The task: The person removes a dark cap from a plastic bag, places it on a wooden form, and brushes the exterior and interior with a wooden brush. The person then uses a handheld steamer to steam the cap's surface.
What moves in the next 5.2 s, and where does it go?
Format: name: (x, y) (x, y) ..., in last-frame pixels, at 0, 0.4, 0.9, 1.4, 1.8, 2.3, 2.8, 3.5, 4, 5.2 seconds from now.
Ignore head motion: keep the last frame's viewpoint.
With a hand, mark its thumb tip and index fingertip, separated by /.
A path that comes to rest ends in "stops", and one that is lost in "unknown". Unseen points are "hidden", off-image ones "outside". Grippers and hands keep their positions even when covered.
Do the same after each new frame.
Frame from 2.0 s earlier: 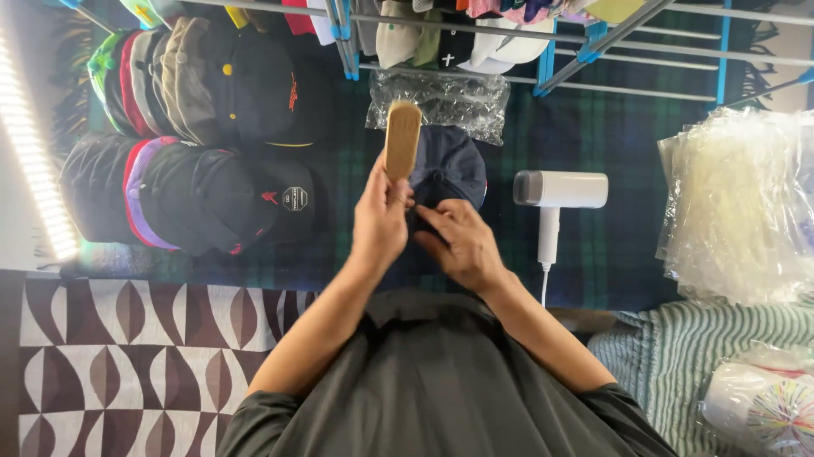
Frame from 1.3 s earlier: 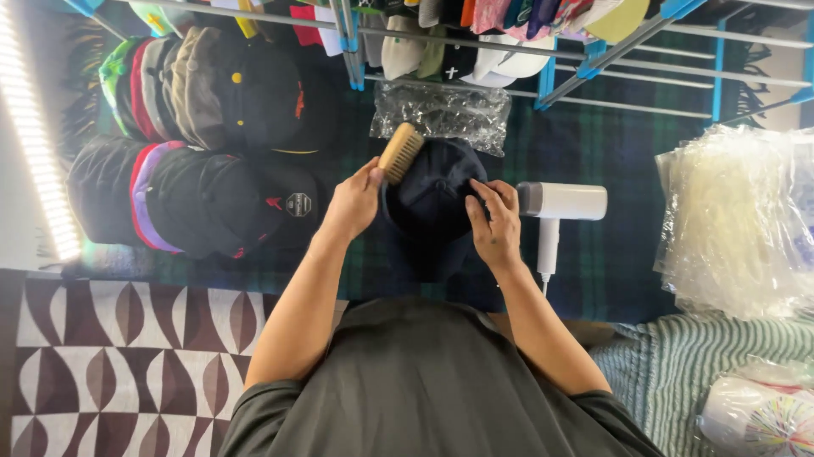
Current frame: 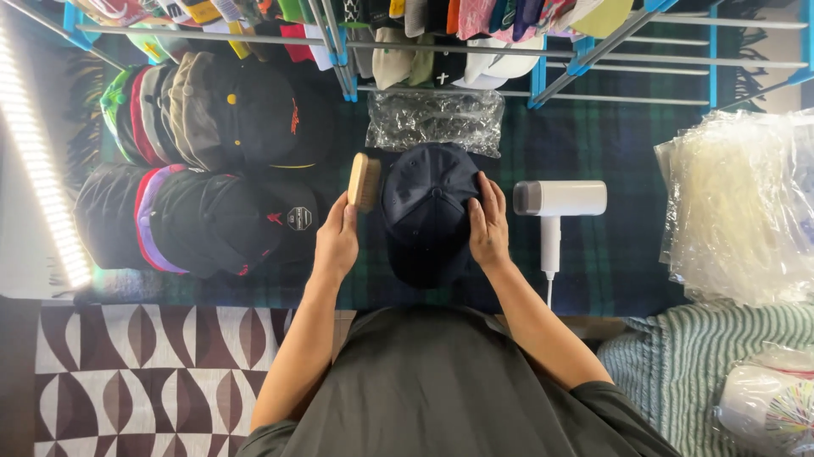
wooden brush: (361, 188) (362, 214) (348, 220) (342, 232) (382, 171) (351, 209) (315, 252) (501, 244) (516, 211) (483, 190)
left hand: (351, 202)/(351, 192) (353, 230)/(352, 226) (361, 242)/(360, 226) (368, 245)/(366, 229) (386, 178)/(385, 163) (354, 224)/(355, 206) (358, 261)/(365, 256) (356, 258)/(350, 251) (355, 202)/(355, 197) (391, 268)/(387, 255)
right hand: (474, 201)/(481, 174) (476, 201)/(482, 174) (477, 199)/(483, 172) (478, 199)/(484, 171) (477, 200)/(484, 173) (478, 200)/(484, 173) (413, 284)/(415, 255) (508, 277)/(519, 285) (514, 249)/(522, 236) (465, 259)/(473, 239)

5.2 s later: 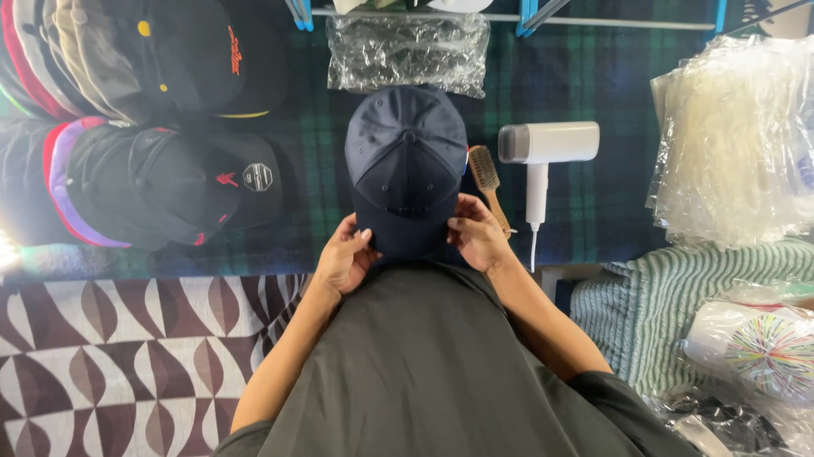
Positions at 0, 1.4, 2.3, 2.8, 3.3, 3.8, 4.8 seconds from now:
navy baseball cap: (406, 170) (406, 164) (407, 171) (404, 160) (404, 177) (427, 243) (406, 132)
left hand: (368, 234)/(362, 220) (349, 139)/(349, 136) (357, 127)/(355, 136) (368, 126)/(354, 125) (379, 226)/(361, 203) (365, 247)/(369, 226) (360, 85)/(359, 79)
right hand: (447, 222)/(456, 199) (467, 142)/(463, 134) (463, 142)/(465, 136) (444, 140)/(458, 126) (451, 160)/(466, 154) (517, 189)/(520, 176) (450, 79)/(450, 58)

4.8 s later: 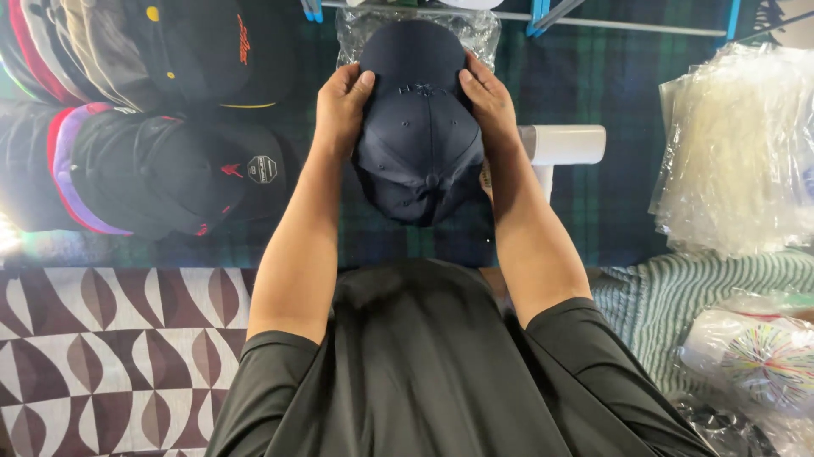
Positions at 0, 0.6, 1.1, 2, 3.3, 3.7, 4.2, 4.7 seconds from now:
wooden brush: (486, 182) (486, 182) (486, 182) (486, 182) (487, 191) (503, 181) (527, 208) (524, 244)
left hand: (371, 76)/(370, 70) (363, 94)/(361, 97) (401, 210)/(361, 184) (400, 209)/(352, 165) (438, 73)/(450, 92) (440, 73)/(451, 88) (419, 76)/(420, 64) (385, 112)/(389, 90)
right hand: (462, 73)/(462, 52) (454, 88)/(455, 84) (436, 207)/(460, 185) (425, 208)/(481, 163) (468, 218)/(486, 191) (467, 212)/(484, 187) (499, 222)/(511, 208) (522, 235)/(537, 224)

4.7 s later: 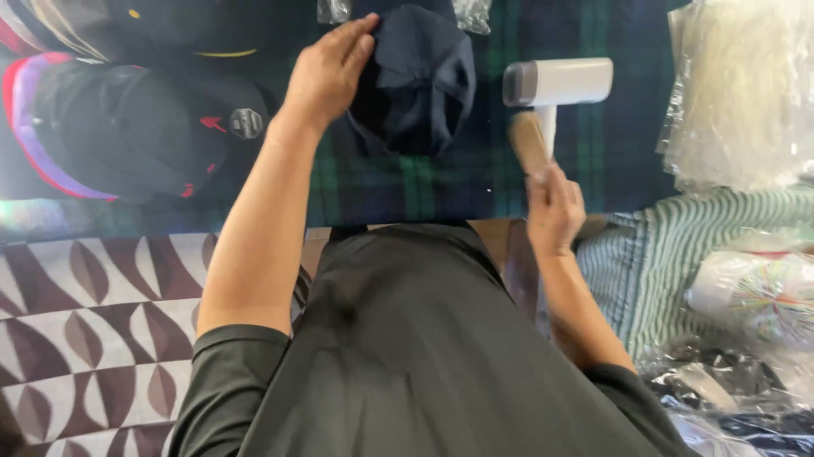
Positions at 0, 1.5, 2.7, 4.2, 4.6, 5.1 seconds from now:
navy baseball cap: (411, 74) (416, 83) (418, 66) (447, 42) (444, 35) (412, 53)
wooden brush: (532, 150) (450, 186) (507, 163) (432, 171) (478, 94) (449, 150)
left hand: (375, 47)/(379, 24) (392, 55)/(401, 27) (380, 58)/(390, 35) (423, 81)/(424, 68) (426, 103)/(420, 47) (365, 134)/(353, 94)
right hand: (526, 184)/(542, 170) (483, 185)/(484, 184) (515, 181)/(524, 172) (461, 187)/(464, 179) (480, 133)/(475, 140) (475, 174)/(484, 170)

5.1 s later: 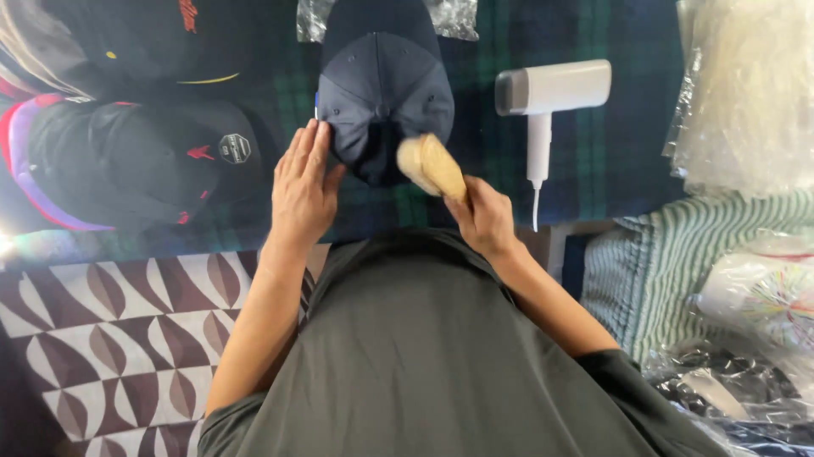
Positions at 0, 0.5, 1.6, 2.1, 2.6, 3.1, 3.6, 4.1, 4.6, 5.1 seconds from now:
navy baseball cap: (383, 89) (380, 102) (354, 105) (348, 113) (370, 106) (371, 108) (370, 103) (379, 102) stops
wooden brush: (435, 170) (312, 179) (333, 180) (332, 185) (314, 127) (310, 159) (316, 176) (331, 160) (330, 201) (423, 196)
left hand: (344, 168)/(326, 132) (343, 204)/(350, 206) (341, 203)/(367, 212) (338, 212)/(360, 217) (299, 153)/(313, 170) (316, 184)/(327, 192) (322, 196)/(332, 204) (316, 187)/(327, 188) (327, 222)/(332, 215) (351, 187)/(350, 170)
right hand: (462, 195)/(472, 190) (376, 231)/(375, 194) (417, 71)/(411, 52) (392, 122)/(401, 70) (394, 132)/(425, 70) (396, 135)/(429, 68) (401, 134)/(436, 67) (421, 142)/(458, 79) (441, 184)/(446, 185) (423, 226)/(423, 217)

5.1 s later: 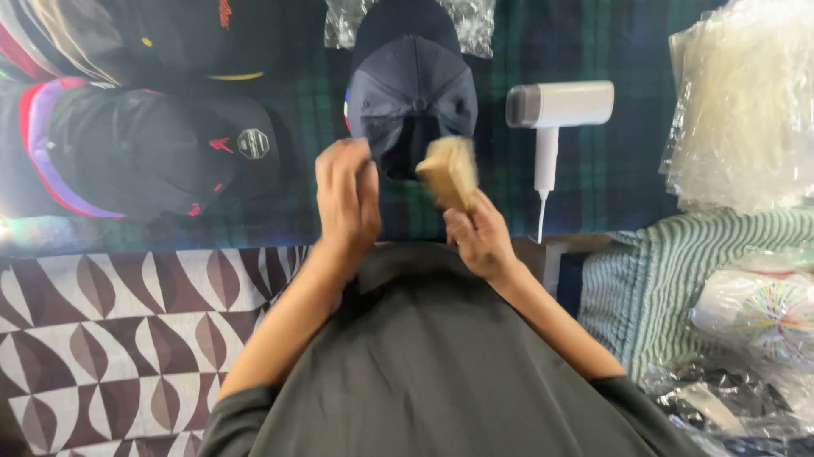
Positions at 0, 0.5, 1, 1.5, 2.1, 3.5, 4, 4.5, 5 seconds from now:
wooden brush: (450, 178) (453, 167) (498, 104) outside (504, 119) (492, 129) (492, 129) (492, 129) hidden
left hand: (378, 167)/(380, 148) (368, 82)/(381, 54) (362, 82)/(372, 55) (352, 69)/(363, 46) (362, 156)/(350, 135) (400, 173)/(354, 147) (343, 123)/(329, 95) (341, 107)/(348, 78) (377, 144)/(340, 82)
right hand: (445, 211)/(443, 203) (473, 186)/(473, 192) (508, 147)/(496, 173) (507, 31)/(506, 69) (500, 172)/(507, 162) (425, 171)/(432, 174) (499, 113)/(491, 94) (488, 117)/(478, 105) (470, 134)/(494, 76)

